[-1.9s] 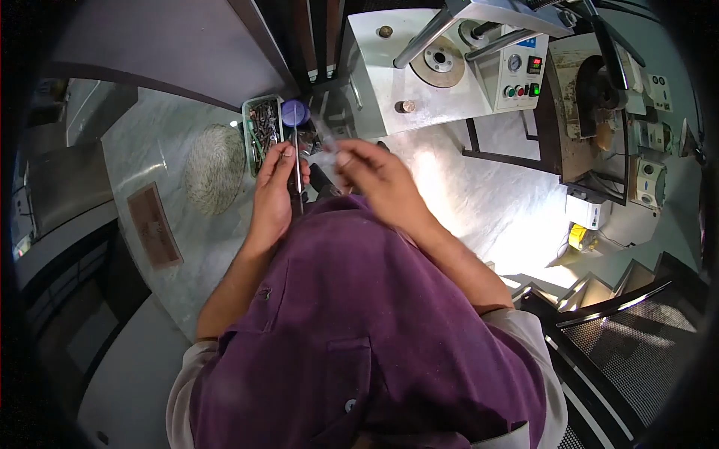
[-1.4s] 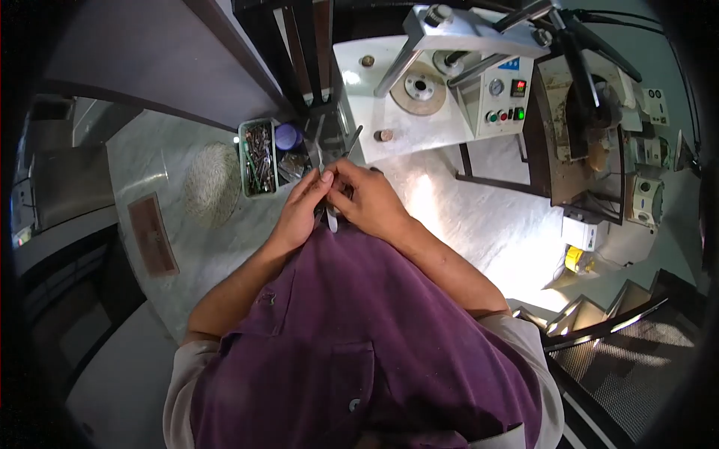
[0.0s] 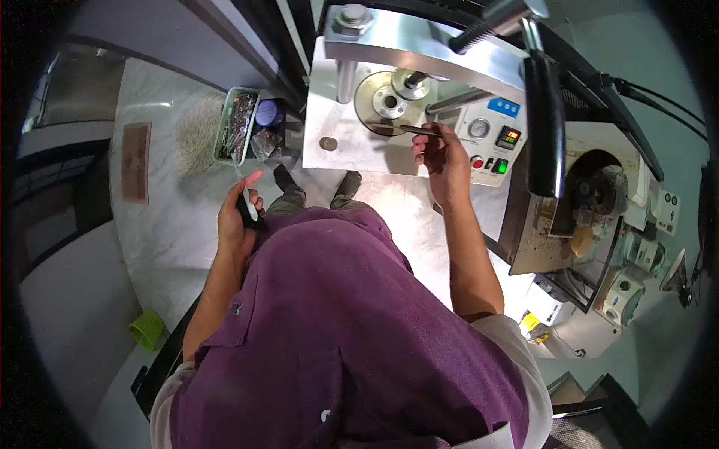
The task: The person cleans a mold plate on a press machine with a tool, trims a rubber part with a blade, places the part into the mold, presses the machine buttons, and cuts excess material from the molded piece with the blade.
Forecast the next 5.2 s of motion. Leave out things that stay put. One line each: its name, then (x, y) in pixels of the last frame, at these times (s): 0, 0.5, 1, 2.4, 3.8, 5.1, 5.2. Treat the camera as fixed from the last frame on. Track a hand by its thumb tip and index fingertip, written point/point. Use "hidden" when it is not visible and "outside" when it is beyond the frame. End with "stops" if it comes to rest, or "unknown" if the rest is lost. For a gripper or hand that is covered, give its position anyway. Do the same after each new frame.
silver scalpel blade: (247, 198) (227, 186) (228, 149) hidden hidden hidden hidden
dark metal tweezers: (413, 129) (253, 163) (252, 145) hidden hidden hidden hidden
black rubber scrap: (249, 216) (227, 202) (226, 161) (325, 153) (323, 150) (389, 138) (374, 161)
left hand: (240, 178)/(259, 172) (222, 177)/(227, 176) (228, 143)/(229, 143) (278, 151)/(278, 146) (214, 197)/(215, 196) stops
right hand: (444, 127)/(428, 125) (258, 175)/(255, 169) (249, 151)/(253, 146) (336, 150)/(335, 133) (326, 148)/(333, 131) (399, 135)/(406, 128) (382, 157)/(392, 149)

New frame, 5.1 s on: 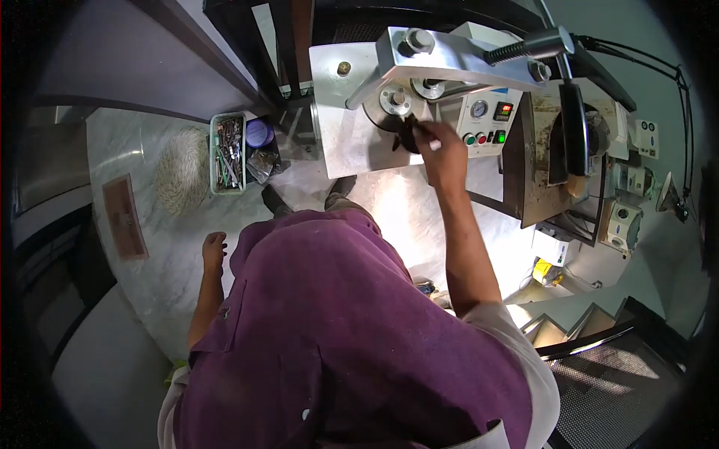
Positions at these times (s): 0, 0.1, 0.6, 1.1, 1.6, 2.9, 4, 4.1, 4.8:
dark metal tweezers: hidden hidden hidden hidden hidden (441, 120) (524, 177) (529, 173) (466, 133)
black rubber scrap: (409, 135) (402, 159) (299, 202) (222, 281) hidden (227, 244) (241, 229) (246, 227) (247, 243)
left hand: (223, 231)/(223, 231) (225, 229)/(225, 228) (309, 208)/(317, 187) (215, 273)/(218, 272) (223, 338)/(226, 336) (224, 230)/(227, 229) (241, 214)/(241, 211) (244, 208)/(246, 207) (245, 230)/(246, 227)
right hand: (418, 131)/(422, 123) (408, 154)/(415, 144) (321, 195)/(317, 191) (253, 205)/(257, 205) (231, 167)/(239, 161) (447, 116)/(441, 116) (532, 177)/(527, 169) (526, 170)/(522, 165) (431, 111)/(436, 100)

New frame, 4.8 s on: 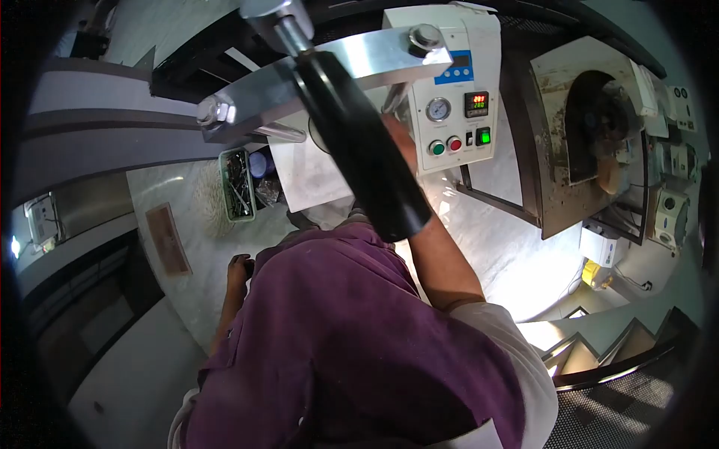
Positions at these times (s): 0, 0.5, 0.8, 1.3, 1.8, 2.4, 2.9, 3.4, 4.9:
dark metal tweezers: (420, 144) (346, 127) (372, 133) (471, 163) (343, 194) (259, 218) (265, 187) hidden hidden
black rubber scrap: (249, 267) (250, 272) (248, 271) (246, 258) (231, 271) (217, 285) (224, 307) (232, 326) hidden
left hand: (246, 256)/(249, 252) (246, 263)/(250, 261) (245, 260)/(249, 258) (245, 247)/(248, 244) (246, 252)/(248, 252) (219, 279)/(222, 280) (235, 335)/(240, 337) (228, 322)/(230, 320) (277, 260)/(271, 258)
right hand: (362, 130)/(365, 116) (348, 124)/(355, 120) (370, 139)/(377, 128) (446, 149)/(486, 147) (447, 145)/(483, 139) (251, 213)/(253, 209) (265, 191)/(267, 183) (238, 197)/(244, 193) (412, 199)/(411, 200)

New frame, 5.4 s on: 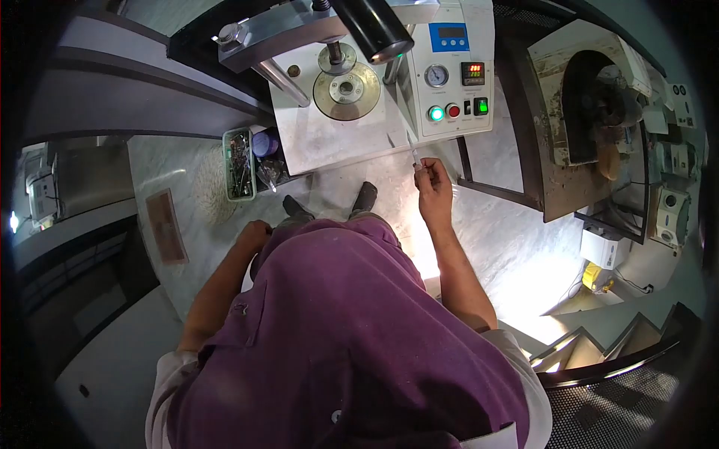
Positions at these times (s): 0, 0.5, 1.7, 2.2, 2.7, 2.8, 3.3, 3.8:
silver scalpel blade: (413, 154) (397, 121) (330, 137) (329, 146) stops
black rubber scrap: hidden (260, 213) (310, 124) (308, 126) (290, 135) (290, 127) (301, 128) (299, 138)
small metal cylinder: hidden hidden (319, 123) (315, 131) (308, 134) stops
left hand: (277, 233)/(269, 230) (262, 225)/(258, 220) (311, 132)/(307, 116) (303, 138)/(304, 119) (291, 140)/(283, 128) (289, 137)/(284, 124) (301, 140)/(299, 126) (300, 146)/(294, 134)
right hand: (418, 164)/(417, 166) (405, 136)/(406, 121) (332, 147)/(338, 137) (331, 157)/(334, 141) (333, 163)/(337, 145) (329, 164)/(332, 145) (330, 161)/(334, 149) (327, 160)/(331, 140)

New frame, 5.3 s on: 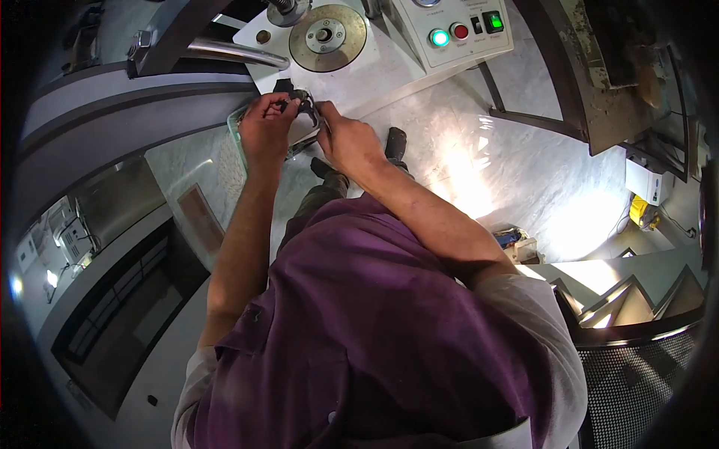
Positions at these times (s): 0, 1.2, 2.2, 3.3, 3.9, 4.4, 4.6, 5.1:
silver scalpel blade: (316, 113) (313, 116) (305, 112) (328, 92) (341, 159) (490, 48) (490, 27) (484, 36)
black rubber scrap: (288, 95) (286, 97) (285, 102) (267, 119) (275, 168) (266, 173) (273, 171) (276, 171)
left hand: (295, 100)/(284, 94) (295, 100)/(285, 98) (292, 112)/(284, 104) (265, 120)/(256, 113) (270, 163)/(262, 159) (266, 172)/(261, 168) (267, 168)/(263, 163) (268, 170)/(266, 164)
right hand: (323, 129)/(322, 108) (324, 131)/(323, 113) (314, 126)/(313, 100) (340, 103)/(330, 83) (353, 160)/(344, 152) (472, 54)/(488, 60) (466, 33)/(486, 43) (469, 41)/(472, 46)

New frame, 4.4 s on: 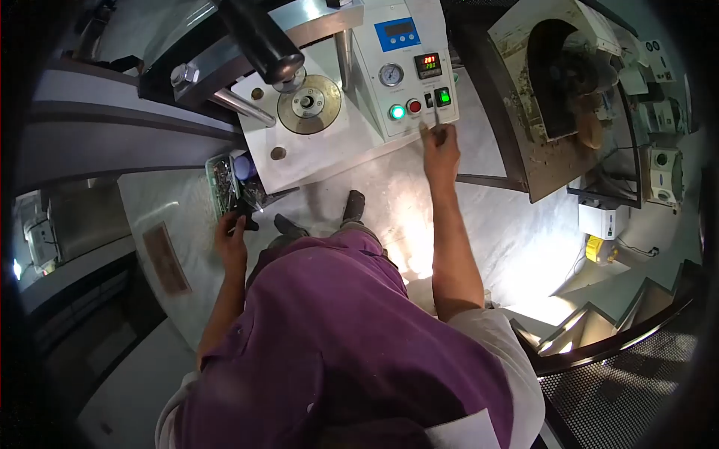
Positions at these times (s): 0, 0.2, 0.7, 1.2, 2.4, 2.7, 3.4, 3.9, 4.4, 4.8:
silver scalpel blade: (437, 120) (439, 102) (432, 111) (241, 202) (207, 192) (219, 231) (221, 256) stops
black rubber scrap: (243, 217) (249, 215) (252, 216) (245, 212) (272, 169) (271, 164) (278, 161) (274, 161) (284, 149) (305, 117)
left hand: (243, 215)/(238, 211) (244, 212)/(241, 207) (245, 214)/(243, 208) (239, 209)/(249, 199) (210, 191)/(222, 189) (217, 224)/(226, 225) (225, 254)/(231, 254) stops
right hand: (422, 125)/(435, 130) (419, 108)/(434, 115) (419, 116)/(422, 119) (237, 207)/(244, 206) (279, 158)/(271, 143) (272, 165)/(269, 137) (278, 158)/(275, 137) (274, 157)/(271, 140) (287, 146)/(289, 125) (303, 106)/(310, 87)

